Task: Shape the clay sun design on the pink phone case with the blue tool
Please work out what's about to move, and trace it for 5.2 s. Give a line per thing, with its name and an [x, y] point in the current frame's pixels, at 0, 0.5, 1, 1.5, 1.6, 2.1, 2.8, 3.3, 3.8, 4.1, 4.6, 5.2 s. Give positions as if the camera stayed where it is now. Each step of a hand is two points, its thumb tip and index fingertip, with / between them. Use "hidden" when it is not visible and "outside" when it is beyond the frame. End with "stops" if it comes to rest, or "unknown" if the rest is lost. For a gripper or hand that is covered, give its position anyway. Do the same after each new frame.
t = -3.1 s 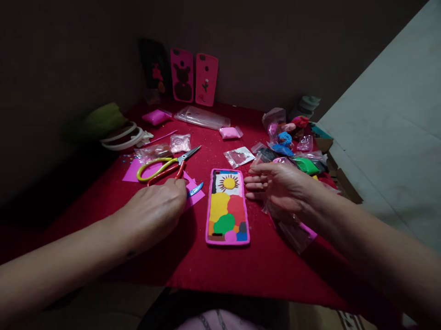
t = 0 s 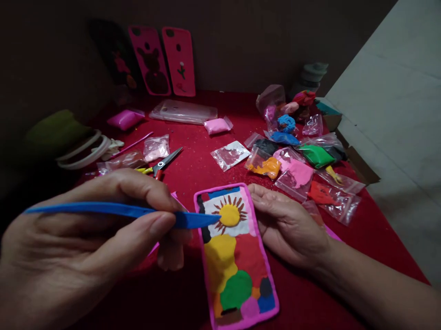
blue plastic sculpting tool: hidden [161, 240] [174, 247] [177, 246] [178, 245] [175, 245] [173, 250] [176, 246] [173, 248] [176, 244] [175, 245] [171, 252]

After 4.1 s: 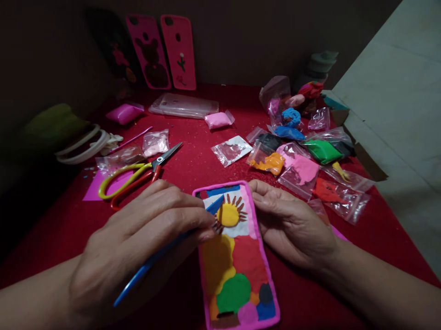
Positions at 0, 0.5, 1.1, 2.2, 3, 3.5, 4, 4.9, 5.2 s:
pink phone case with clay sun design: [234, 254] [234, 254] [234, 255] [234, 256] [234, 256] [235, 255] [257, 268] [206, 231] [204, 226]
blue plastic sculpting tool: [172, 243] [171, 243] [166, 252] [157, 227] [156, 223] [138, 217] [111, 208] [123, 240] [136, 232]
left hand: [205, 232]/[215, 227] [202, 234]/[213, 227] [202, 235]/[213, 232] [194, 231]/[204, 228] [192, 225]/[206, 222] unknown
right hand: [249, 197]/[253, 198] [249, 198]/[253, 198] [249, 196]/[249, 195] [246, 198]/[244, 196] [248, 197]/[246, 198] [246, 197]/[245, 197] [250, 199]/[251, 197] [249, 217]/[246, 197] [246, 219]/[245, 202]

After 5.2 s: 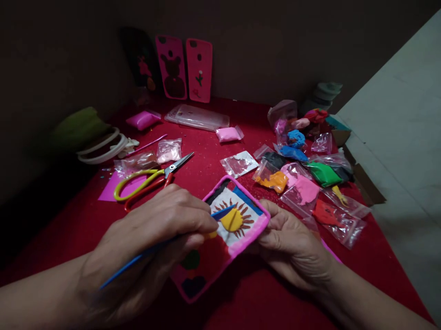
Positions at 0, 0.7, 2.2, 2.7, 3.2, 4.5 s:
blue plastic sculpting tool: [169, 241] [175, 236] [173, 239] [176, 239] [178, 238] [171, 242]
left hand: [193, 243]/[215, 238] [201, 230]/[220, 230] [200, 245]/[220, 229] [197, 233]/[221, 235] [202, 232]/[224, 234] [195, 291]/[214, 249]

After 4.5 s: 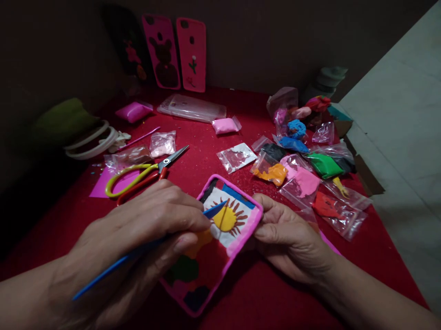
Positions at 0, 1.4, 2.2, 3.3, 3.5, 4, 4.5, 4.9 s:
blue plastic sculpting tool: [153, 244] [155, 245] [149, 239] [143, 244] [148, 244] [147, 245] [152, 243] [151, 247]
left hand: [179, 297]/[203, 249] [189, 232]/[211, 233] [175, 233]/[199, 230] [178, 235]/[202, 235] [180, 235]/[200, 228] [184, 237]/[203, 232] [182, 236]/[204, 234] [183, 239]/[207, 239]

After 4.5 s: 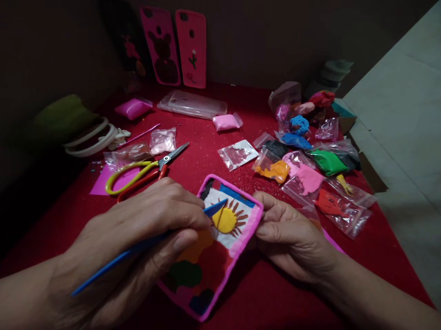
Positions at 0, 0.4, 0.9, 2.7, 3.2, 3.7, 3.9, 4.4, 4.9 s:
pink phone case with clay sun design: [211, 246] [211, 246] [211, 245] [211, 245] [216, 238] [215, 236] [215, 240] [222, 242] [222, 245]
blue plastic sculpting tool: [152, 241] [151, 246] [147, 251] [142, 240] [136, 236] [129, 232] [143, 230] [167, 243] [176, 252]
left hand: [183, 234]/[205, 232] [184, 237]/[209, 237] [190, 235]/[213, 238] [188, 226]/[207, 235] unknown
right hand: [255, 236]/[252, 214] [255, 237]/[253, 217] [256, 232]/[253, 212] [256, 233]/[247, 208] [263, 219]/[260, 204] [277, 199]/[276, 211] [281, 189]/[268, 202] [276, 208]/[275, 218] [274, 211]/[268, 217]

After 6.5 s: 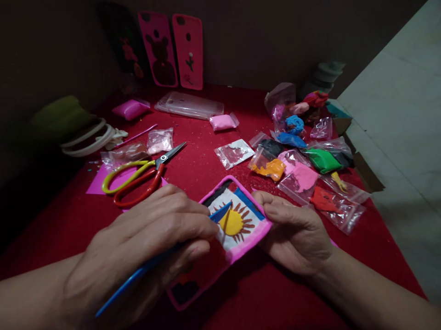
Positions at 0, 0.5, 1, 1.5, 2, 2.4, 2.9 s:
blue plastic sculpting tool: [167, 254] [169, 251] [166, 250] [166, 251] [166, 254] [158, 258] [162, 257]
left hand: [202, 243]/[222, 235] [207, 240]/[223, 235] [202, 240]/[222, 234] [199, 239]/[220, 233] [200, 242]/[219, 239] [194, 250]/[215, 241] [198, 250]/[220, 242]

